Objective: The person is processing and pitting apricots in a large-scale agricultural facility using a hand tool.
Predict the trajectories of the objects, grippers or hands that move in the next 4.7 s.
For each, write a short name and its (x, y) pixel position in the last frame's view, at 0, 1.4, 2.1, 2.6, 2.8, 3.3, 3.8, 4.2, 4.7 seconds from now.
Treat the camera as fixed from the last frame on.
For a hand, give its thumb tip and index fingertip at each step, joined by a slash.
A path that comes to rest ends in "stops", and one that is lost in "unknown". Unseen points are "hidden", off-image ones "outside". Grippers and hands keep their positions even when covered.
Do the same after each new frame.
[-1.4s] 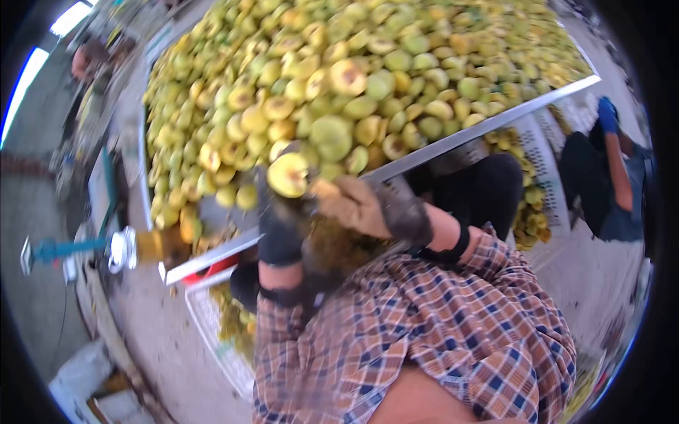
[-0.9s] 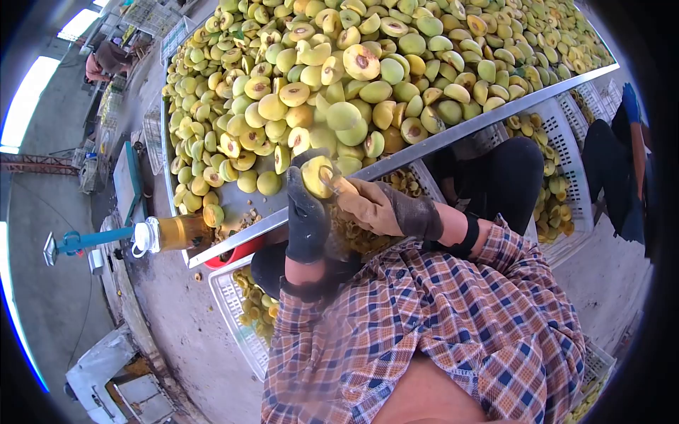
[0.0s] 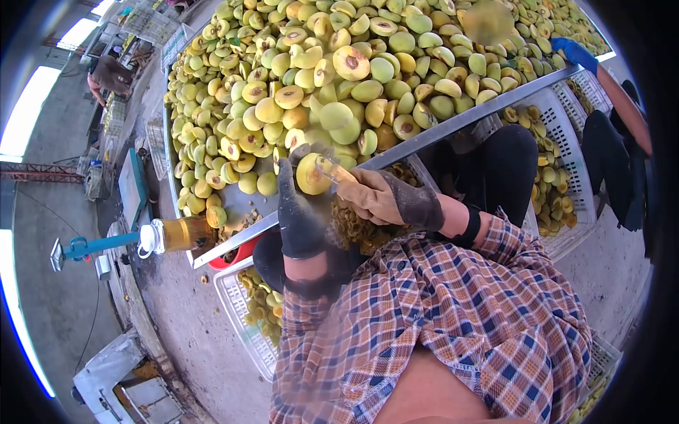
wooden-handled pitting tool: (338, 174) (341, 214) (357, 207) (302, 194) (310, 194) (320, 207) (318, 206) (328, 226) (358, 210)
yellow-green apricot half: (313, 174) (277, 188) hidden hidden hidden hidden hidden hidden hidden
yellow-green apricot half: hidden hidden (266, 181) (285, 187) (289, 189) (299, 204) (300, 198) (302, 200) (265, 193)
left hand: (289, 166)/(304, 146) (256, 176)/(268, 173) (272, 186)/(258, 173) (260, 185)/(278, 167) (262, 184)/(284, 162) (272, 189)/(293, 174) (258, 186)/(293, 168) (287, 180)/(304, 173) (259, 183)/(254, 170)
right hand: (340, 185)/(349, 203) (361, 226)/(350, 231) (359, 208)/(362, 216) (308, 202)/(313, 213) (316, 207)/(324, 210) (336, 215)/(328, 206) (323, 213)/(328, 216) (334, 225)/(334, 248) (362, 213)/(360, 205)

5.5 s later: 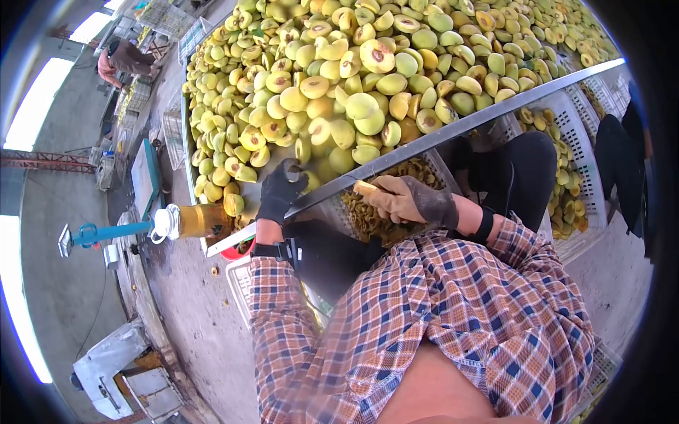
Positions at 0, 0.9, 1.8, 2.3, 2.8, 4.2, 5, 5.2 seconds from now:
wooden-handled pitting tool: (365, 189) (350, 168) (353, 187) (370, 201) (383, 196) (340, 180) (387, 187) (375, 164)
yellow-green apricot half: hidden (325, 192) (336, 207) (309, 215) hidden hidden hidden hidden
yellow-green apricot half: (307, 180) (324, 161) (335, 174) (301, 184) hidden hidden hidden hidden
yellow-green apricot half: hidden hidden (300, 151) (300, 151) (300, 151) (320, 171) hidden hidden
left hand: (306, 178)/(292, 163) (293, 160)/(317, 149) (322, 176)/(334, 166) (276, 186)/(304, 179) (258, 212)/(258, 205) (280, 160)/(314, 148) (322, 136)/(309, 127) (327, 139)/(320, 132)
right hand: (372, 194)/(365, 199) (355, 174)/(356, 186) (366, 190)/(364, 206) (375, 205)/(382, 212) (390, 198)/(390, 211) (348, 184)/(352, 212) (388, 183)/(391, 206) (378, 161)/(378, 189)

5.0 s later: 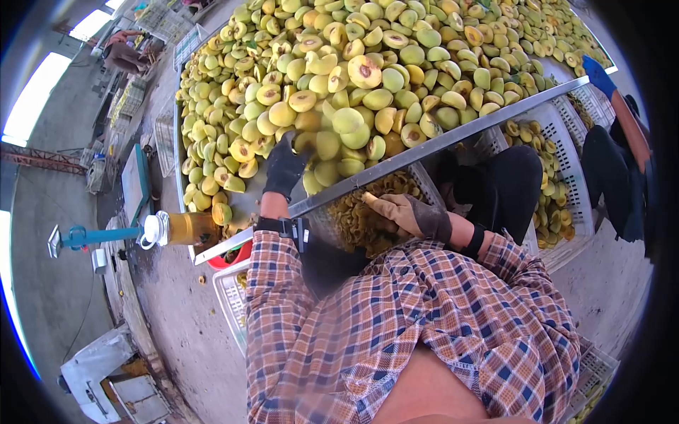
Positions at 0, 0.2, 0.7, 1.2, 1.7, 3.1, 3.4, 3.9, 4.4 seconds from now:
wooden-handled pitting tool: (370, 199) (359, 177) (349, 192) (337, 216) (374, 206) (350, 189) (347, 195) (338, 203) (343, 223)
yellow-green apricot half: (306, 143) (310, 147) (324, 168) (316, 186) hidden hidden hidden hidden hidden
yellow-green apricot half: hidden hidden hidden hidden hidden (330, 177) (328, 184) (323, 188) (329, 198)
left hand: (309, 148)/(297, 139) (313, 152)/(308, 144) (322, 169)/(320, 157) (300, 186)/(312, 173) (229, 240)/(240, 239) (305, 167)/(329, 161) (305, 173)/(323, 167) (297, 175)/(318, 170) (312, 166)/(334, 176)
right hand: (372, 195)/(375, 217) (362, 174)/(362, 201) (356, 176)/(352, 211) (365, 209)/(361, 244) (384, 198)/(384, 225) (351, 193)/(355, 210) (349, 199)/(356, 215) (341, 204)/(344, 228) (349, 213)/(353, 245)

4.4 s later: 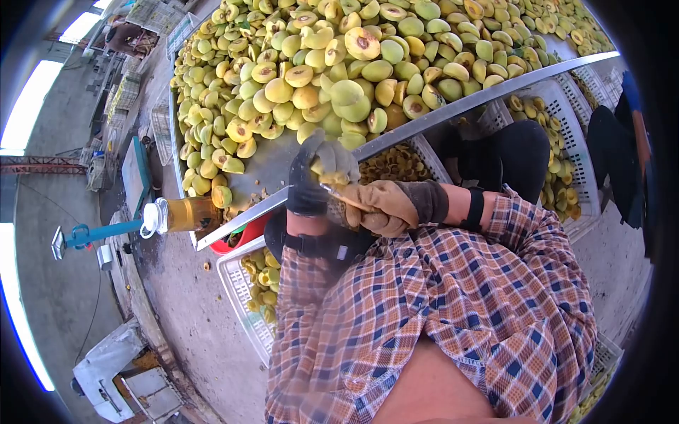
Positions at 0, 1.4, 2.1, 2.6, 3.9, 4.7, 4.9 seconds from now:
wooden-handled pitting tool: (346, 198) (330, 154) (348, 168) (364, 182) (382, 171) (343, 157) (331, 157)
yellow-green apricot half: (330, 172) (306, 183) (326, 192) (324, 208) hidden hidden hidden
yellow-green apricot half: hidden (305, 148) (329, 158) (340, 181) hidden hidden hidden
left hand: (311, 139)/(334, 149) (301, 165)/(296, 145) (307, 161)/(316, 146) (337, 173)/(340, 163) (229, 253)/(235, 252) (271, 136)/(300, 125) (278, 139)/(306, 123)
right hand: (352, 187)/(357, 221) (335, 162)/(334, 171) (358, 180)/(349, 175) (382, 183)/(376, 177) (386, 171)/(384, 183) (350, 164)/(349, 173) (339, 163)/(337, 169)

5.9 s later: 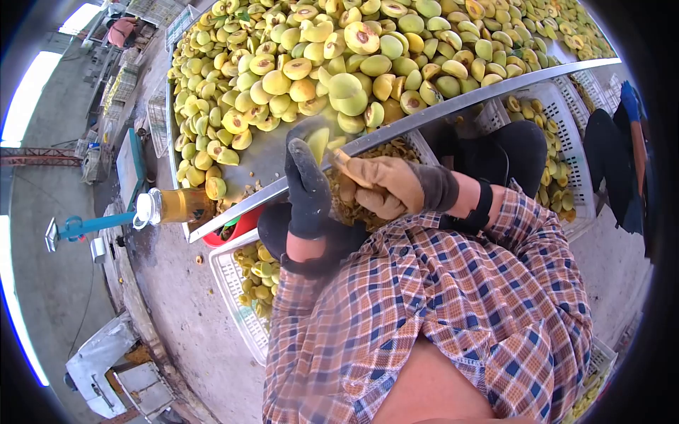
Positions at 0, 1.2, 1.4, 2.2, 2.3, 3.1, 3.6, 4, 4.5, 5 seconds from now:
wooden-handled pitting tool: (346, 164) (367, 167) (335, 152) (340, 180) (342, 186) (383, 177) (391, 176) (347, 160) (349, 175) (349, 185)
yellow-green apricot half: (317, 146) (285, 174) (281, 178) (314, 200) (311, 205) (245, 276) hidden hidden hidden hidden
yellow-green apricot half: hidden (281, 141) (283, 144) (321, 166) (324, 171) (233, 256) hidden hidden hidden hidden
yellow-green apricot half: hidden hidden hidden hidden hidden hidden hidden (316, 150) (325, 170) (328, 164)
left hand: (304, 140)/(312, 121) (282, 144)/(278, 137) (286, 156)/(278, 138) (296, 160)/(321, 154) (305, 163)/(326, 158) (214, 247)/(227, 240) (339, 138)/(332, 131) (290, 134)/(313, 125) (319, 146)/(327, 140) (317, 144)/(314, 130)
right hand: (350, 160)/(353, 197) (377, 171)/(371, 173) (350, 157)/(336, 162) (356, 181)/(348, 200) (364, 189)/(351, 208) (389, 178)/(390, 189) (392, 188)/(391, 186) (355, 160)/(355, 184) (352, 176)/(358, 193) (357, 181)/(360, 211)

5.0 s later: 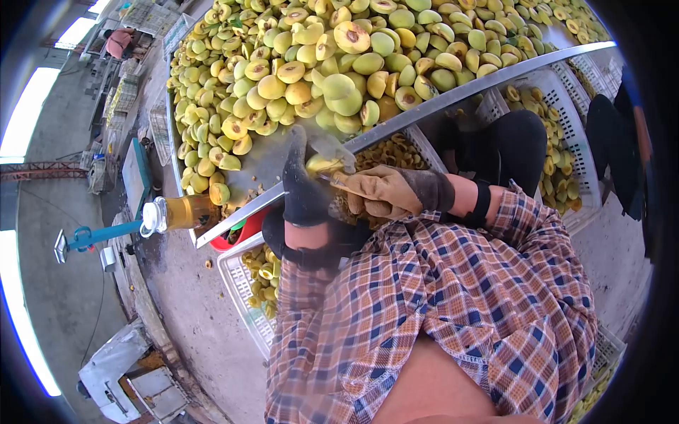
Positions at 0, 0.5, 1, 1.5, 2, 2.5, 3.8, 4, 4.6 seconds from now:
wooden-handled pitting tool: (345, 184) (385, 171) (379, 162) (349, 160) (335, 210) (359, 170) (341, 157) (340, 157) (351, 166)
yellow-green apricot half: (324, 164) (307, 156) (295, 149) (299, 197) (309, 260) hidden hidden hidden hidden
yellow-green apricot half: hidden hidden (300, 121) (307, 173) (311, 233) hidden hidden hidden hidden
left hand: (311, 146)/(309, 132) (325, 127)/(312, 104) (307, 137)/(292, 119) (297, 183)/(296, 167) (296, 247)/(296, 234) (228, 231)/(229, 219) (282, 140)/(312, 127) (285, 141)/(314, 127) (303, 147)/(325, 134)
right hand: (353, 180)/(357, 209) (386, 178)/(383, 178) (382, 167)/(381, 181) (356, 159)/(350, 172) (341, 229)/(341, 225) (361, 184)/(359, 182) (343, 172)/(348, 168) (344, 173)/(348, 167) (349, 180)/(353, 181)

